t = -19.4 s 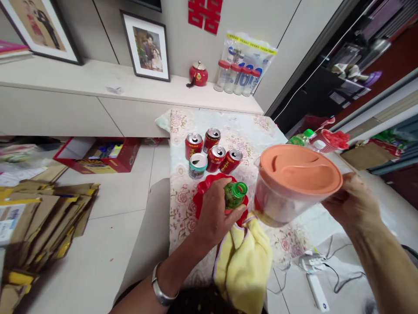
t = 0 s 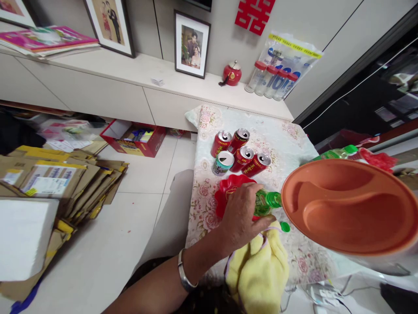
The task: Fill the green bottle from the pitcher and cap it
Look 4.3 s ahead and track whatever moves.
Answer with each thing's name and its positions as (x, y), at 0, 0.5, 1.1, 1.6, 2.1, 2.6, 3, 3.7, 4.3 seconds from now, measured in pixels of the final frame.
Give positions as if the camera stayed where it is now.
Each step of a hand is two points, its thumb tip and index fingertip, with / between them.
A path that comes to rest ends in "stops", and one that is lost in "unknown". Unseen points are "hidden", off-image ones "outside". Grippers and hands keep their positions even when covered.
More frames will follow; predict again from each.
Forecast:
clear pitcher with orange lid: hidden hidden (398, 193) (341, 182) (329, 190) stops
green bottle cap: (285, 227) (285, 227) (285, 227) (285, 227) (285, 227) (284, 228) (295, 233) (288, 202) (262, 193)
left hand: (273, 217)/(265, 188) (273, 217)/(264, 188) (265, 215)/(259, 188) (267, 212)/(258, 188) (270, 208)/(253, 184) (270, 208)/(254, 185) (270, 210)/(256, 185) (264, 211)/(260, 186) (264, 211)/(259, 184)

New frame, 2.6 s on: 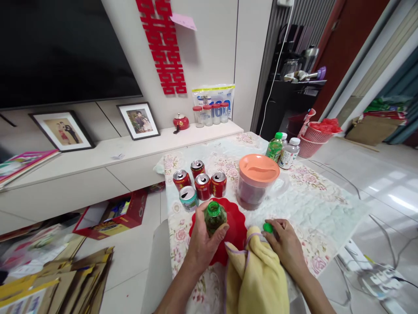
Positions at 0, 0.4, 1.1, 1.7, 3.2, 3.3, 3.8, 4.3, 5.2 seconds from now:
green bottle cap: (268, 228) (270, 228) (221, 208) (208, 211) (212, 207) (213, 207) (212, 208) (214, 206) (217, 206)
right hand: (265, 231)/(264, 221) (265, 231)/(265, 222) (221, 214)/(217, 208) (225, 214)/(212, 214) (217, 211)/(206, 194) (215, 212)/(209, 193) (216, 212)/(206, 201) (210, 212)/(205, 203) (212, 212)/(209, 202)

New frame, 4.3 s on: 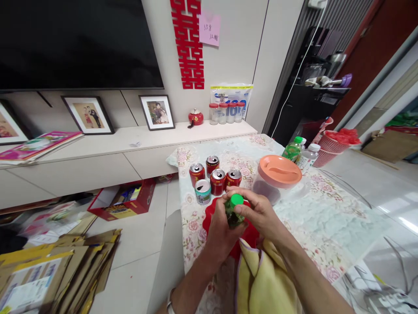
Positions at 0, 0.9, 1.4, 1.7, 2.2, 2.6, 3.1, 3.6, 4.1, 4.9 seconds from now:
green plastic bottle: (234, 213) (235, 212) (237, 214) (237, 212) (239, 214) (238, 215) (238, 213) (238, 213) (233, 226) (228, 268)
green bottle cap: (237, 200) (239, 200) (242, 200) (242, 199) (246, 201) (244, 202) (244, 201) (238, 196) (223, 189) (231, 213)
yellow towel: (268, 279) (268, 279) (268, 279) (268, 279) (268, 279) (268, 279) (268, 279) (273, 281) (275, 278) (263, 272)
right hand: (233, 205)/(225, 197) (234, 206)/(229, 196) (241, 207)/(231, 200) (238, 205)/(232, 196) (243, 206)/(234, 198) (241, 207)/(236, 195) (241, 204)/(237, 193) (254, 280)/(250, 260) (282, 272)/(271, 263) (254, 260)/(242, 253)

